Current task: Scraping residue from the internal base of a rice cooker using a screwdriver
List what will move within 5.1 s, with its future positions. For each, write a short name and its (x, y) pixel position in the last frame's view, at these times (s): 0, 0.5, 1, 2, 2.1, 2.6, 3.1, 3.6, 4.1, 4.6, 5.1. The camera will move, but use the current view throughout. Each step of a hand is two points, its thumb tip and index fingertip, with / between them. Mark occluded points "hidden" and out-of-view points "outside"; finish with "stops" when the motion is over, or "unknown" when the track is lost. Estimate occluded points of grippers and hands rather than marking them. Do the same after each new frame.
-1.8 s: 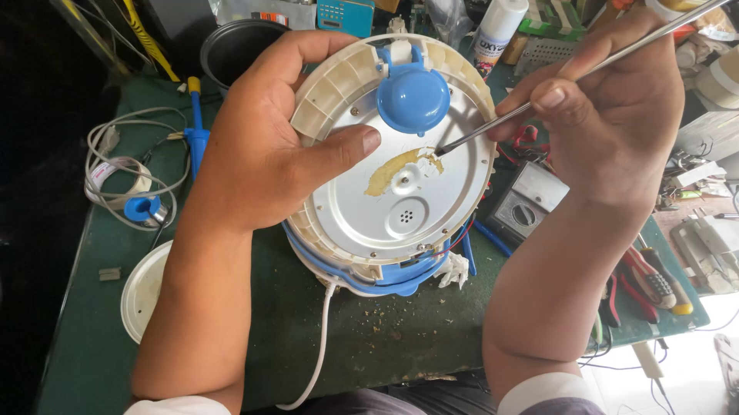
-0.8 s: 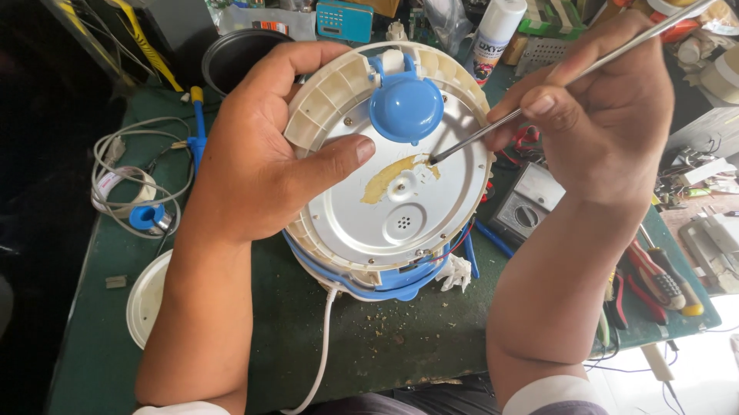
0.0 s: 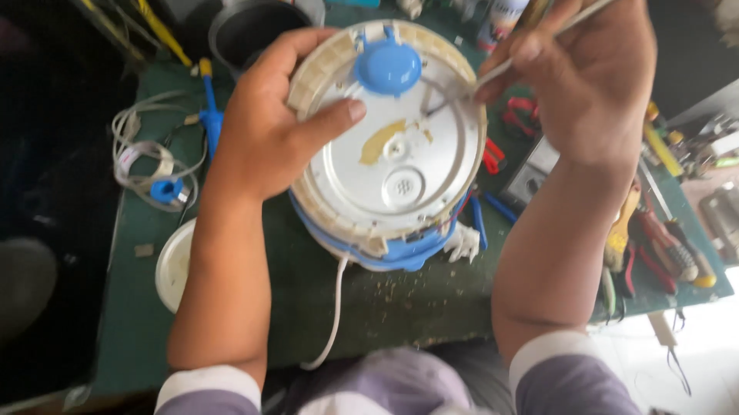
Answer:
long flathead screwdriver with black and yellow handle: (595, 8) (555, 52) (560, 89) (567, 134) (566, 134) (560, 129) (560, 138) (560, 138) stops
blue and white rice cooker with exposed metal lid plate: (387, 150) (376, 153) (368, 142) (368, 173) (367, 171) (370, 161) stops
left hand: (359, 105)/(338, 40) (330, 114)/(322, 63) (338, 119)/(326, 62) (353, 154)/(336, 83) (355, 156)/(337, 81) (365, 158)/(338, 77) stops
right hand: (516, 43)/(521, 56) (480, 74)/(499, 75) (506, 88)/(523, 95) (489, 129)/(514, 136) (491, 131)/(515, 136) (493, 129)/(516, 133) (491, 137)/(515, 139) (492, 137)/(517, 138) (485, 137)/(516, 139) stops

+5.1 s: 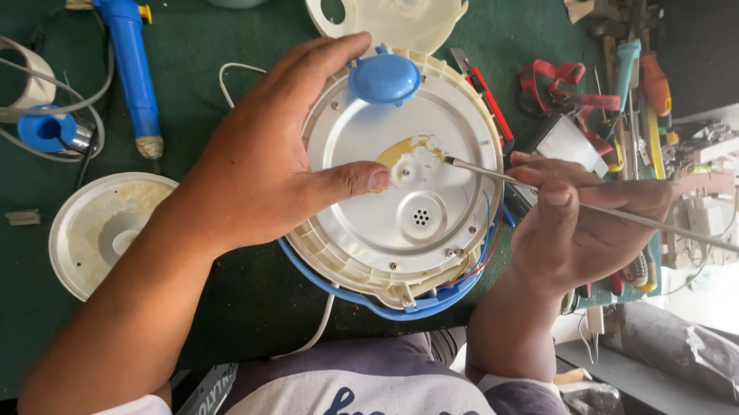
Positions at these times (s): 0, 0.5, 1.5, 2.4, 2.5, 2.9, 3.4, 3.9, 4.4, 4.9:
long flathead screwdriver with black and yellow handle: (663, 226) (670, 232) (682, 249) (665, 244) (676, 246) (669, 245) (676, 252) (678, 241) (668, 241) (671, 232)
blue and white rice cooker with exposed metal lid plate: (395, 183) (397, 182) (415, 181) (414, 185) (416, 183) (413, 185) stops
right hand: (558, 180)/(595, 192) (558, 179)/(593, 192) (566, 182)/(600, 204) (549, 178)/(587, 197) (562, 175)/(588, 200) (549, 178)/(584, 198) (558, 184)/(589, 201) (558, 178)/(565, 195) (548, 179)/(558, 198) (552, 171)/(562, 189)

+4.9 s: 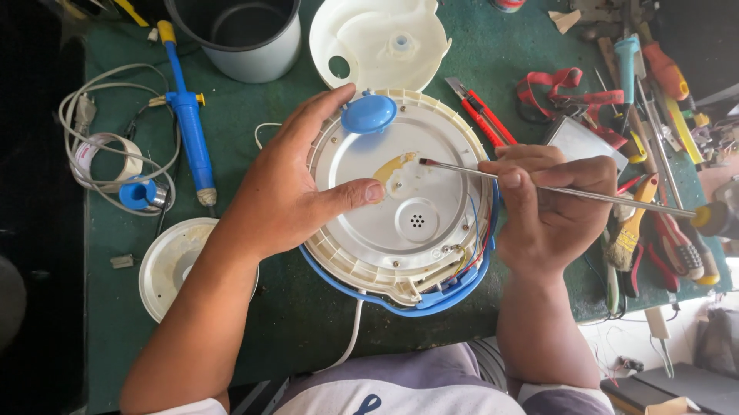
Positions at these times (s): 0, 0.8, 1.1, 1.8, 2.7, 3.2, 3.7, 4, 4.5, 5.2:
long flathead screwdriver with black and yellow handle: (624, 202) (621, 198) (613, 195) (623, 188) (633, 206) (613, 251) (622, 258) (617, 247) (624, 222) (623, 229)
right hand: (510, 165)/(527, 180) (512, 157)/(520, 174) (500, 164)/(501, 175) (507, 154)/(506, 170) (519, 169)/(522, 182) (497, 186)/(514, 213) (500, 190)/(534, 208) (502, 183)/(530, 205) (510, 183)/(540, 196) (503, 188)/(533, 200)

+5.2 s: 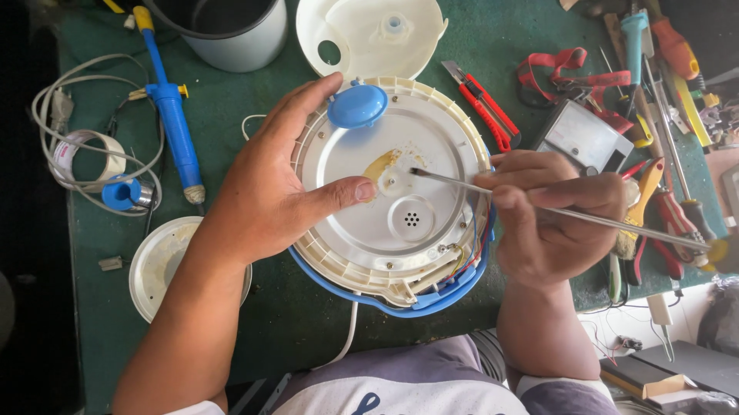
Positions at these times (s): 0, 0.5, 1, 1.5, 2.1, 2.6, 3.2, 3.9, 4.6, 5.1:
long flathead screwdriver with black and yellow handle: (632, 228) (643, 230) (628, 245) (622, 235) (637, 218) (609, 221) (581, 278) (565, 279) (570, 273) (583, 275)
blue and white rice cooker with exposed metal lid plate: (390, 193) (390, 193) (390, 194) (391, 195) (390, 197) (383, 202) stops
right hand: (501, 184)/(533, 197) (518, 179)/(547, 197) (502, 179)/(541, 198) (500, 177)/(538, 192) (512, 172)/(545, 188) (484, 177)/(522, 192) (467, 199)/(513, 226) (455, 197)/(495, 222) (453, 195)/(494, 219) (462, 200)/(502, 222)

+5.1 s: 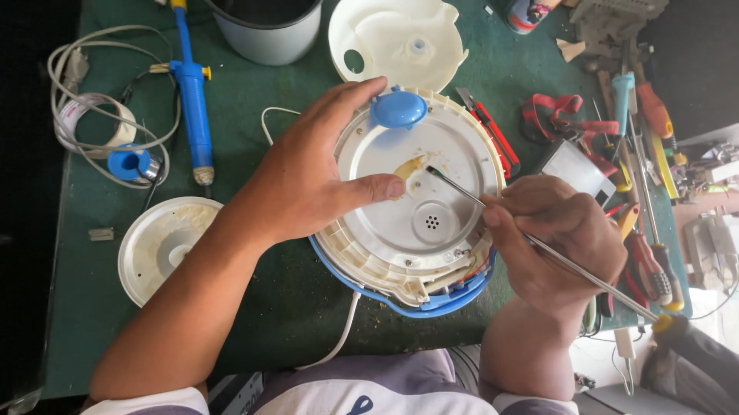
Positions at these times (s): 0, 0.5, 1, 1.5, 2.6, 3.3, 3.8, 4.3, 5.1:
long flathead screwdriver with black and yellow handle: (598, 281) (604, 276) (610, 276) (605, 275) (596, 264) (614, 252) (638, 199) (639, 201) (614, 205)
right hand: (488, 205)/(527, 228) (489, 207)/(528, 226) (492, 209)/(533, 227) (487, 210)/(528, 228) (485, 192)/(524, 212) (499, 196)/(540, 212) (509, 174)/(557, 177) (509, 175)/(556, 181) (487, 176)/(536, 182)

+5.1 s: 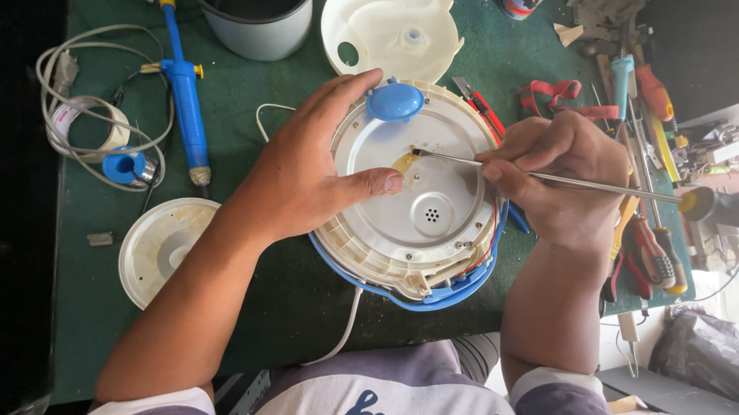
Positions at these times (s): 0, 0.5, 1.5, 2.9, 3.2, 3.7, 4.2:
long flathead screwdriver with black and yellow handle: (615, 190) (620, 187) (621, 187) (626, 178) (621, 179) (626, 176) (621, 182)
right hand: (486, 166)/(535, 170) (491, 164)/(536, 166) (497, 171)/(541, 172) (500, 160)/(546, 164) (494, 162)/(541, 164) (499, 160)/(545, 163) (490, 169)/(534, 173)

